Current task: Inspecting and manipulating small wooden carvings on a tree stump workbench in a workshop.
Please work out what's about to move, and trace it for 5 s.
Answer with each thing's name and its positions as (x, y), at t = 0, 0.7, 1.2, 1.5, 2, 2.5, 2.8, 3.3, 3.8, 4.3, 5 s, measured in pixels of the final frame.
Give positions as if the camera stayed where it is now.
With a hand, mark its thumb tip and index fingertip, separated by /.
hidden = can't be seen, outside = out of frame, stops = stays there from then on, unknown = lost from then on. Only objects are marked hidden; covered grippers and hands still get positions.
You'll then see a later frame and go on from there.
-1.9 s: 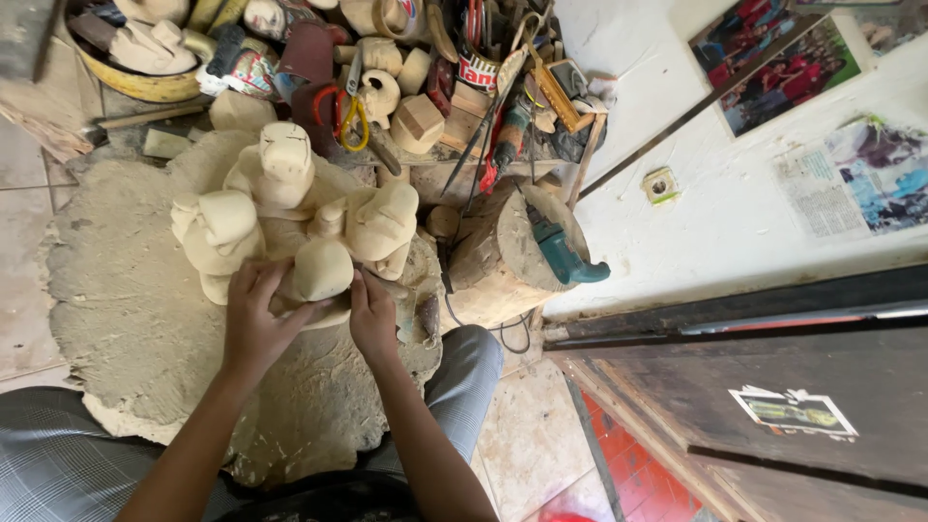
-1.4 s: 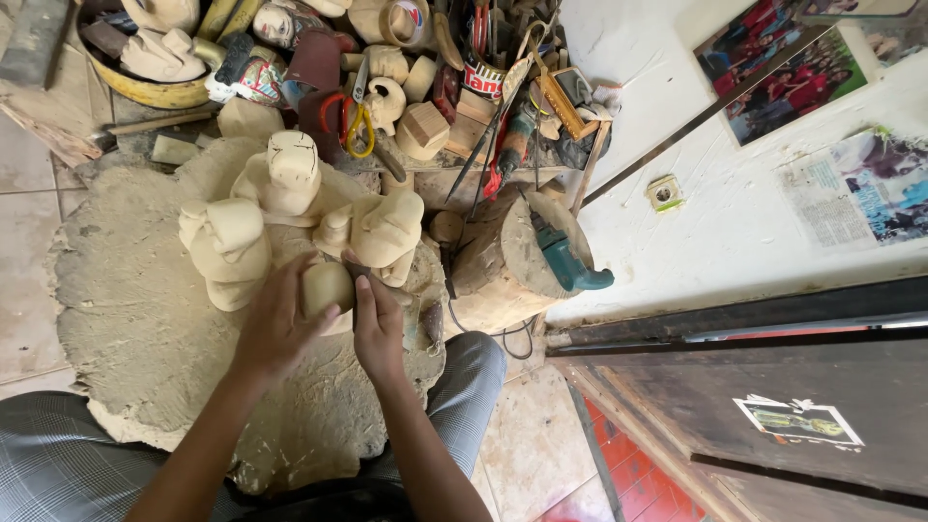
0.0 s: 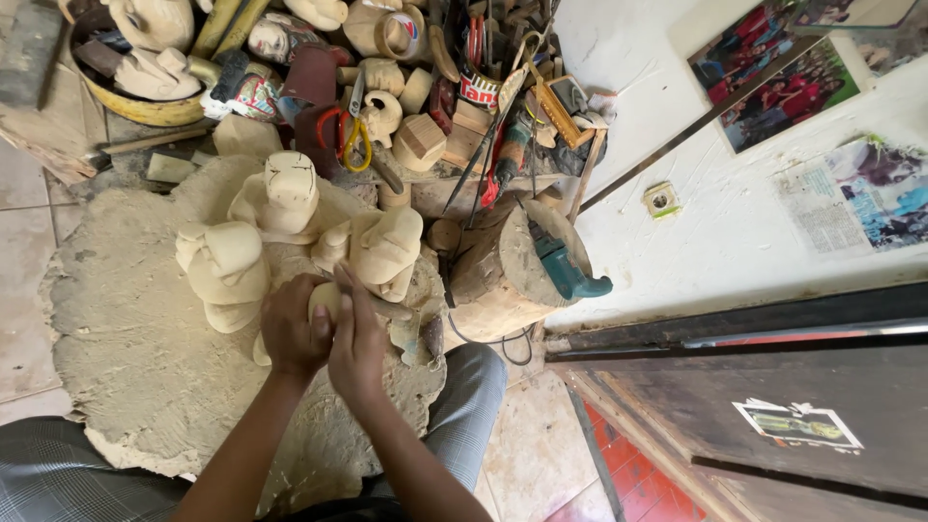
dark brown folded sandpaper: (344, 280) (350, 310) (351, 301) (346, 276) (352, 295) (352, 319) (337, 271) (343, 280) (354, 305) (347, 318) (367, 329)
right hand: (347, 300)/(336, 269) (352, 325)/(348, 285) (352, 317)/(347, 284) (346, 290)/(334, 271) (348, 298)/(346, 274) (352, 324)/(351, 288) (342, 276)/(328, 270) (351, 285)/(336, 274) (355, 308)/(349, 281) (350, 328)/(343, 293) (373, 342)/(353, 324)

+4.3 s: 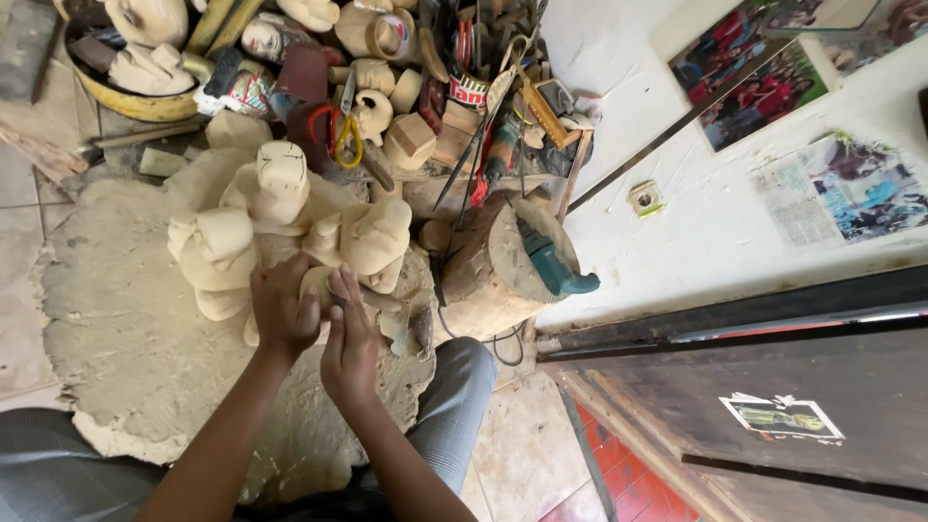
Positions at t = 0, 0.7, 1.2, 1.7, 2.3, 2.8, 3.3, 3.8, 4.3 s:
pale wooden figurine with rounded head: (316, 289) (322, 294) (328, 305) (323, 296) (318, 300) (320, 294) (312, 300) (312, 286) (315, 291)
dark brown folded sandpaper: (336, 297) (356, 310) (360, 320) (367, 324) (339, 277) (336, 253) hidden hidden hidden
left hand: (319, 289)/(322, 275) (316, 287)/(323, 273) (343, 279)/(340, 278) (308, 258)/(334, 275) (288, 261)/(323, 274) (302, 272)/(323, 268) (296, 276)/(320, 275) stops
right hand: (339, 307)/(332, 274) (362, 322)/(342, 306) (388, 303)/(368, 294) (385, 300)/(359, 295) (332, 278)/(324, 263) (336, 263)/(325, 246) (310, 265)/(321, 266) (317, 281)/(320, 256) (330, 310)/(327, 272)

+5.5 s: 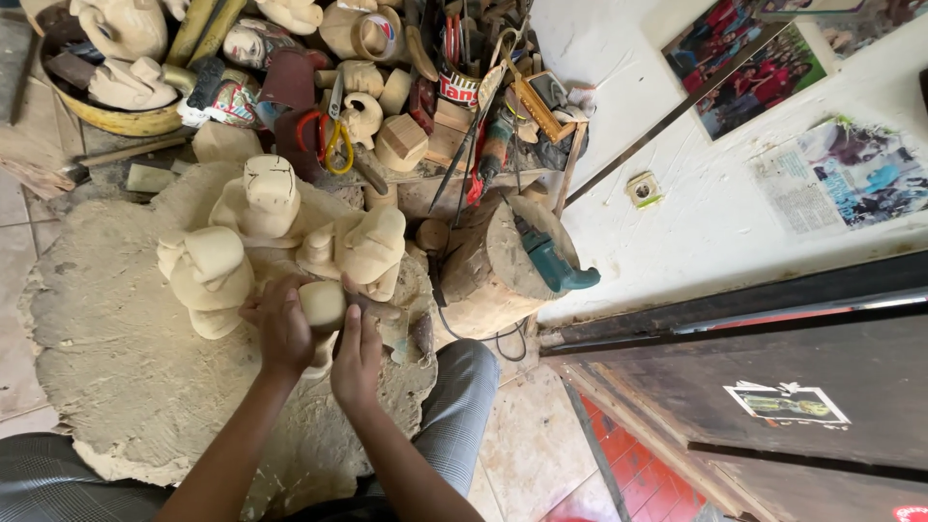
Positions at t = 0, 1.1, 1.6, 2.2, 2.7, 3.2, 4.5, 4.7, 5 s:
dark brown folded sandpaper: (352, 306) (334, 303) (310, 311) (306, 316) (316, 300) (322, 273) (342, 307) (333, 275) (319, 297)
right hand: (355, 286)/(331, 285) (334, 307)/(330, 276) (312, 319)/(311, 287) (307, 327)/(305, 297) (313, 311)/(312, 284) (328, 281)/(316, 276) (346, 317)/(337, 290) (330, 282)/(321, 273) (319, 308)/(316, 285)

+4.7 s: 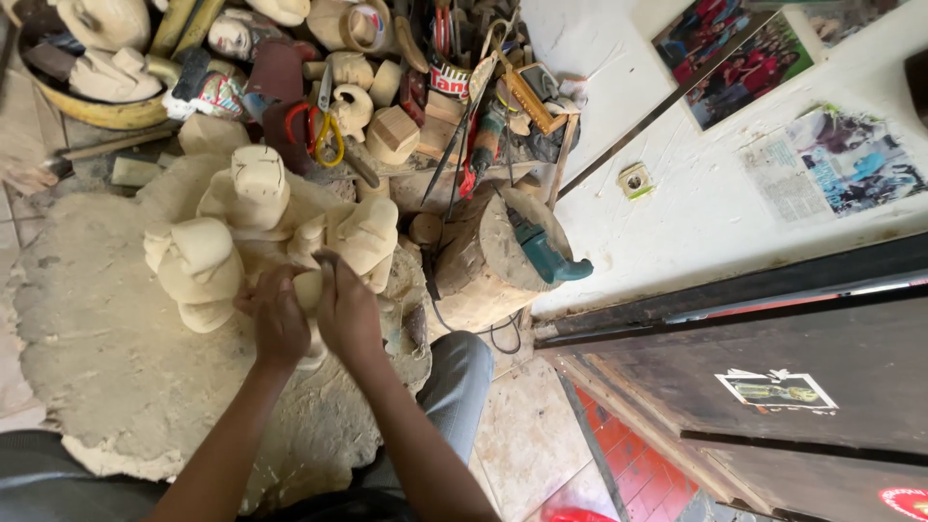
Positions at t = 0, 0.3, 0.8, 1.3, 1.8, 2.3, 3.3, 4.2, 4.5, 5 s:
pale wooden figurine with rounded head: (307, 294) (301, 290) (298, 289) (295, 300) (300, 290) (302, 292) (307, 293) (320, 309) stops
dark brown folded sandpaper: (322, 261) (308, 283) (302, 274) (297, 265) (309, 260) (316, 287) (330, 301) (355, 312) (356, 317) (327, 269)
left hand: (280, 278)/(307, 273) (278, 279)/(300, 268) (284, 279)/(300, 273) (280, 279)/(304, 273) (282, 278)/(303, 270) (283, 280)/(301, 275) (281, 282)/(301, 275) (303, 264)/(324, 289) (293, 290)/(302, 281) (308, 305)/(319, 284)
right hand: (319, 268)/(310, 259) (308, 294)/(305, 272) (297, 281)/(298, 266) (293, 269)/(301, 260) (302, 271)/(304, 266) (322, 298)/(311, 277) (332, 309)/(323, 279) (368, 293)/(342, 271) (361, 299)/(343, 287) (329, 274)/(311, 270)

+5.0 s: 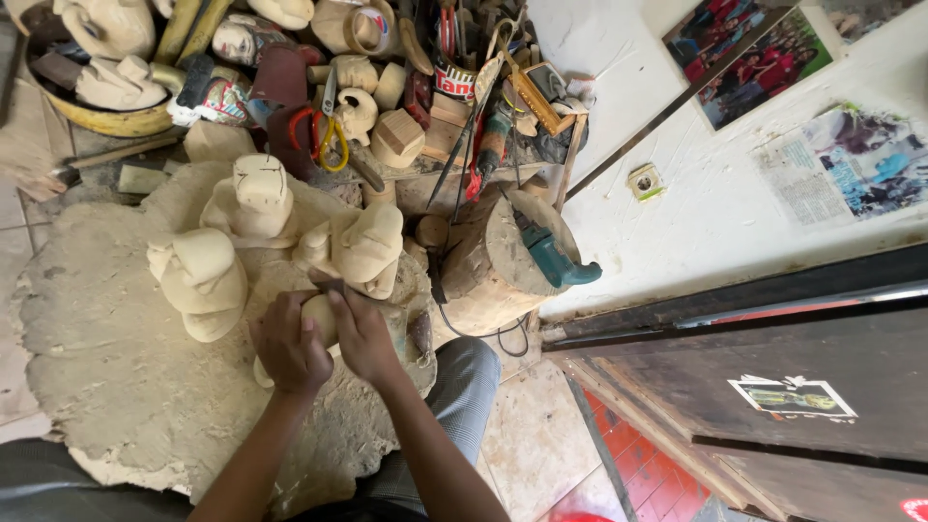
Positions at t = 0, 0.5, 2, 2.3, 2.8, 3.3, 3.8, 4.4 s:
dark brown folded sandpaper: (328, 281) (337, 311) (318, 274) (342, 304) (351, 319) (320, 278) (341, 314) (330, 310)
left hand: (308, 318)/(321, 295) (303, 315)/(317, 296) (293, 310)/(309, 295) (297, 309)/(310, 297) (291, 286)/(303, 280) (299, 307)/(315, 290) (299, 316)/(311, 296) (303, 314)/(309, 298)
right hand: (329, 287)/(311, 282) (336, 313)/(326, 285) (315, 288)/(308, 282) (343, 281)/(321, 285) (355, 308)/(340, 345) (311, 278)/(304, 293) (331, 307)/(321, 294) (322, 319)/(323, 280)

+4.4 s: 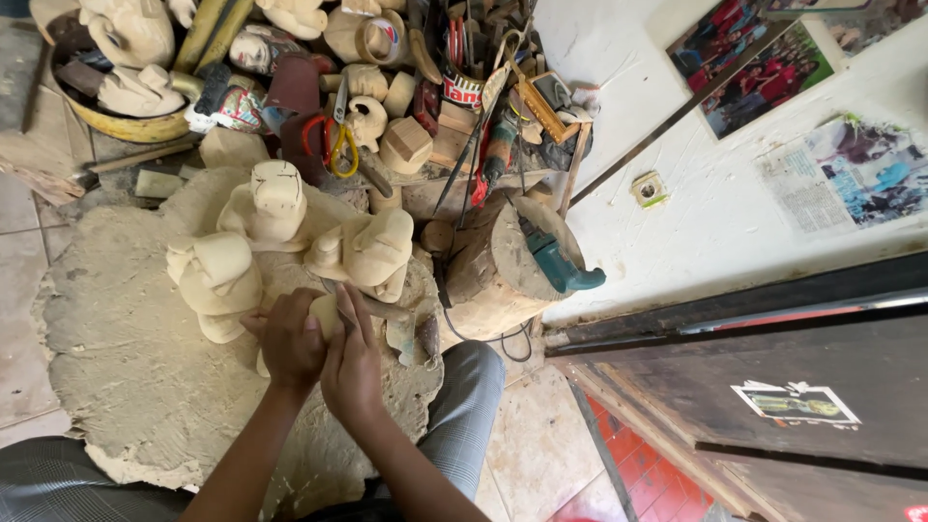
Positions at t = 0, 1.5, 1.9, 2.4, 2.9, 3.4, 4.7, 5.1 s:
dark brown folded sandpaper: (345, 313) (329, 283) (374, 310) (391, 327) (377, 328) (340, 283) (347, 280) (362, 313)
left hand: (316, 318)/(321, 302) (311, 319)/(318, 302) (328, 313)/(336, 301) (338, 287)/(349, 295) (275, 291)/(310, 299) (285, 300)/(314, 297) (303, 305)/(326, 300) (303, 309)/(325, 303)
right hand: (337, 322)/(339, 284) (323, 274)/(310, 281) (383, 281)/(357, 271) (402, 301)/(374, 287) (384, 301)/(359, 288) (338, 286)/(320, 281) (336, 282)/(327, 284) (363, 313)/(347, 297)

